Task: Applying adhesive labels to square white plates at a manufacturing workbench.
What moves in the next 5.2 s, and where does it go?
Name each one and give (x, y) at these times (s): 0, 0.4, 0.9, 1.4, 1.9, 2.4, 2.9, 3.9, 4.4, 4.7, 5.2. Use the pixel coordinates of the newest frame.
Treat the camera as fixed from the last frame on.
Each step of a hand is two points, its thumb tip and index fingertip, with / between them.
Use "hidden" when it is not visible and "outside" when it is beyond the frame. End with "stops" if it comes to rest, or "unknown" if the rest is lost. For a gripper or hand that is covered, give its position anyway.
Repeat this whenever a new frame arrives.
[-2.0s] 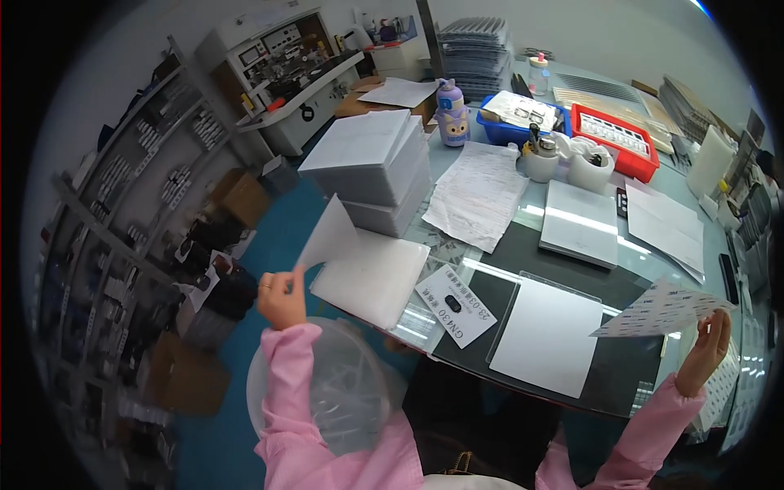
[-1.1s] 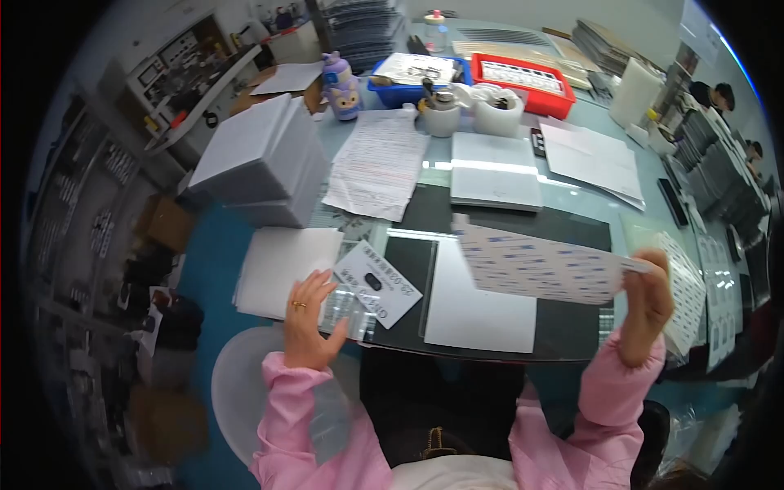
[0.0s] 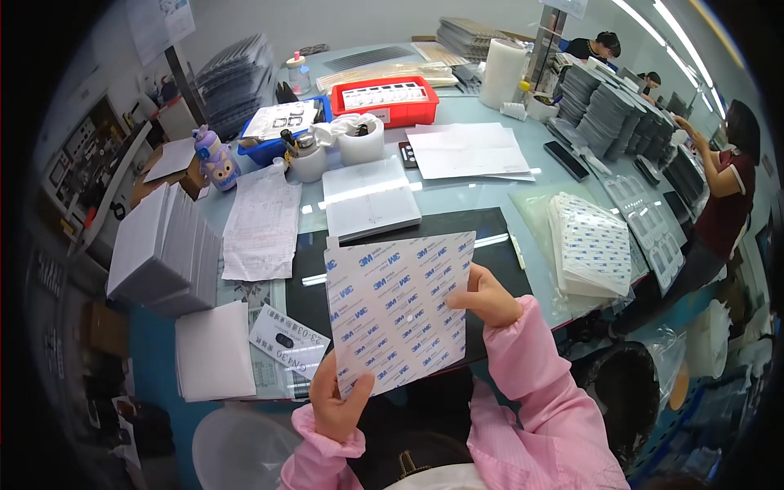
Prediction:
3M printed adhesive sheet: (402, 311) (394, 313) (405, 308) (436, 301) (432, 297) (438, 307) (417, 310) (384, 315) (401, 311) stops
left hand: (367, 376)/(343, 341) (365, 368)/(344, 334) (366, 319)/(334, 287) (418, 287)/(415, 246) (418, 280)/(417, 270) (419, 287)/(418, 279) (409, 297)/(412, 289) (364, 366)/(340, 341) (343, 390)/(338, 382) (355, 393)/(351, 388) (356, 392)/(353, 387)
right hand: (446, 298)/(432, 269) (432, 298)/(426, 278) (449, 292)/(443, 269) (462, 280)/(447, 254) (450, 263)/(449, 258) (455, 274)/(450, 273) (439, 307)/(429, 275) (430, 311)/(420, 275) (437, 311)/(432, 278) stops

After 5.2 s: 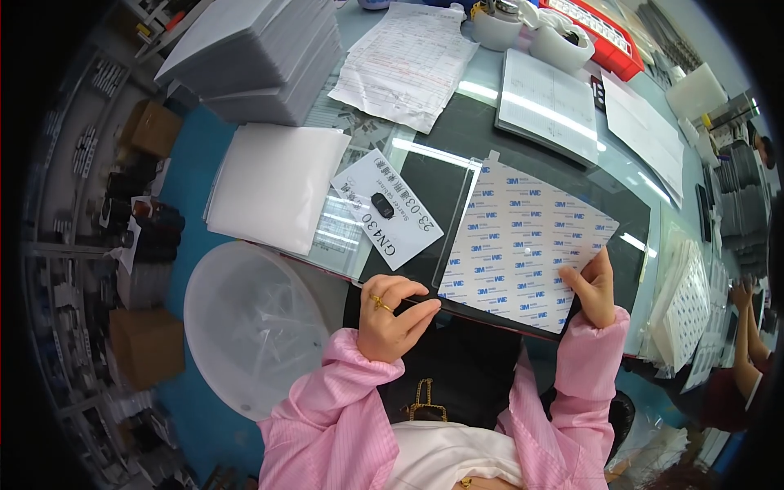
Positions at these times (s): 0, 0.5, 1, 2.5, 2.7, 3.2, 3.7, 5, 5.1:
left hand: (430, 308)/(435, 304) (428, 309)/(437, 303) (427, 308)/(441, 300) (412, 313)/(438, 303) (416, 312)/(442, 301) (414, 312)/(441, 301) (418, 314)/(442, 301) (477, 333)/(501, 322) (481, 334)/(506, 323)
right hand: (562, 273)/(573, 237) (563, 270)/(574, 236) (562, 272)/(574, 236) (562, 274)/(573, 240) (561, 276)/(574, 237) (553, 281)/(572, 237) (551, 279)/(569, 238) (545, 282)/(565, 239) (542, 281)/(562, 240)

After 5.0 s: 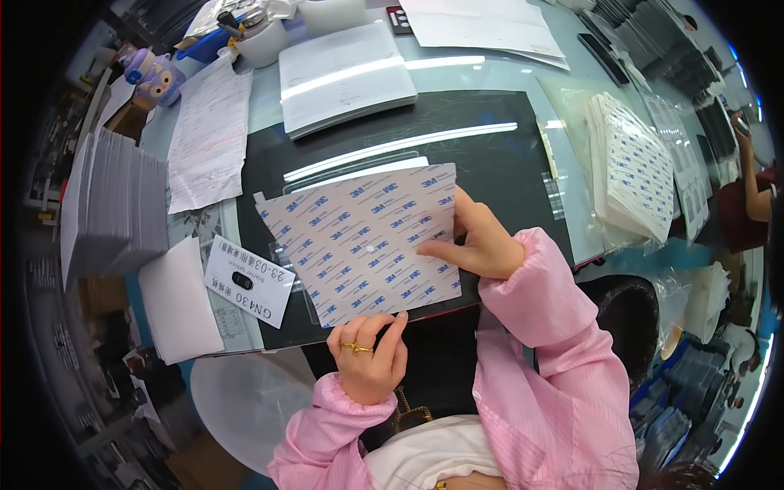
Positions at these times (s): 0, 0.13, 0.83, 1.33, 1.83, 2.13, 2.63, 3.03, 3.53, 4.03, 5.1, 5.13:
3M printed adhesive sheet: (370, 247) (367, 248) (366, 247) (381, 243) (385, 235) (386, 233) (375, 231) (376, 236) stops
GN430 printed scraper card: (245, 282) (245, 282) (245, 282) (245, 282) (280, 357) (332, 353) (363, 309) (355, 264) (369, 213) (376, 217) (296, 308) (284, 308)
left hand: (390, 338)/(402, 318) (394, 336)/(408, 316) (430, 329)/(443, 306) (330, 321)/(294, 286) (288, 369)/(293, 360) (352, 365)/(358, 354) (378, 320)/(389, 304) (371, 279)/(382, 263) (374, 223)/(384, 228) (377, 229)/(387, 235) (310, 314)/(308, 323) (296, 313)/(293, 321)
right hand: (427, 253)/(422, 196) (424, 253)/(420, 200) (424, 253)/(420, 200) (435, 244)/(430, 200) (439, 231)/(429, 191) (441, 230)/(431, 190) (435, 225)/(433, 204) (424, 202)/(438, 191) (442, 175)/(441, 165) (481, 148)/(476, 136) (483, 142)/(474, 135) (484, 143)/(476, 135)

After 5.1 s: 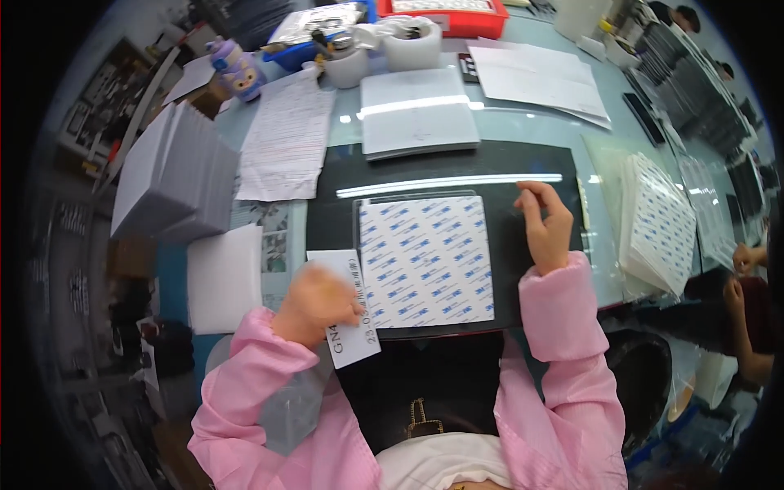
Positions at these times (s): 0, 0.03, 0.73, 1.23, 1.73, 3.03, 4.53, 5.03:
3M printed adhesive sheet: (426, 262) (426, 262) (426, 262) (426, 262) (433, 292) (430, 290) (440, 284) (469, 302)
GN430 printed scraper card: (343, 306) (331, 305) (291, 271) (291, 282) stops
left hand: (354, 314)/(350, 322) (341, 312)/(338, 318) (306, 274)/(303, 274) (368, 323)/(345, 278) (392, 305)/(384, 282) (382, 305)/(374, 282) (372, 306)/(342, 265) (387, 272)/(380, 228)
right hand: (522, 190)/(515, 182) (523, 190)/(516, 183) (516, 191)/(510, 186) (466, 181)/(480, 188) (511, 188)/(502, 220) (502, 217)/(497, 218) (503, 311)/(489, 301) (502, 368)/(501, 355)

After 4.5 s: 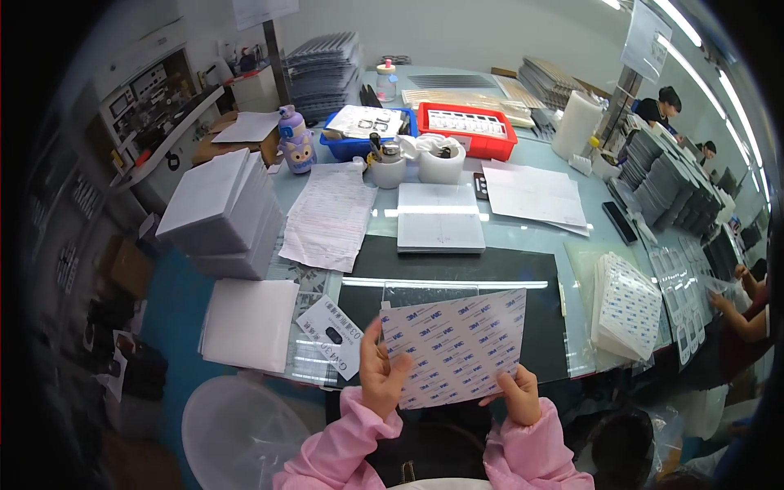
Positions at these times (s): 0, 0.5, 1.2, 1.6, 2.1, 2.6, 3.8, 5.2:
3M printed adhesive sheet: (454, 348) (479, 356) hidden hidden hidden hidden hidden hidden
square white plate: hidden hidden (444, 335) (421, 274) (437, 217) stops
left hand: (407, 352)/(388, 319) (423, 328)/(421, 296) (381, 343)/(425, 325) (348, 315)/(419, 304) (405, 259)/(388, 236) (410, 253)/(394, 238) (399, 254)/(389, 240) (350, 394)/(349, 368)
right hand: (500, 374)/(488, 368) (501, 409)/(501, 397) (443, 400)/(411, 382) (483, 288)/(464, 272) (461, 251)/(476, 224) (473, 251)/(481, 236) (474, 265)/(483, 247) (484, 277)/(484, 260)

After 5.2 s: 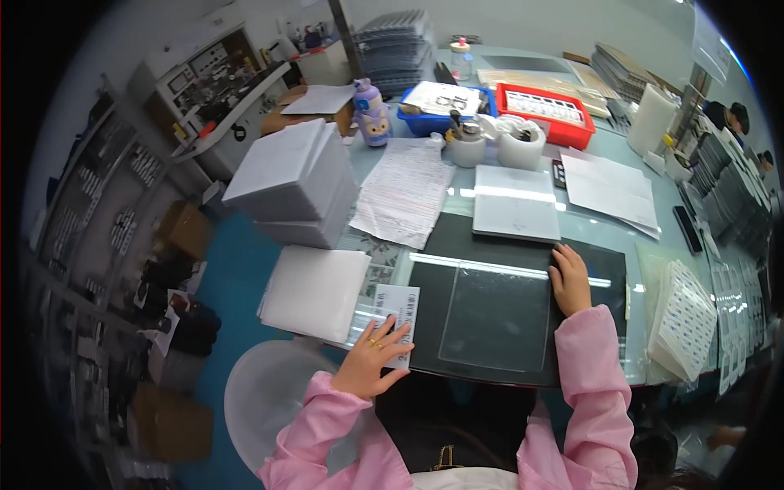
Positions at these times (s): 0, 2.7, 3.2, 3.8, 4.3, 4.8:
GN430 printed scraper card: (392, 325) (414, 313) stops
square white plate: (276, 158) (378, 145) (511, 309) (505, 325) stops
left hand: (408, 372)/(412, 346) (337, 224)/(349, 202) (509, 376)/(528, 357) (456, 349)/(455, 327) (452, 345)/(455, 327) (449, 344)/(456, 326)
right hand: (555, 269)/(557, 252) (536, 263)/(542, 245) (559, 279)/(546, 276) (555, 286)/(547, 284) (555, 282)/(546, 281) (562, 278)/(549, 280)

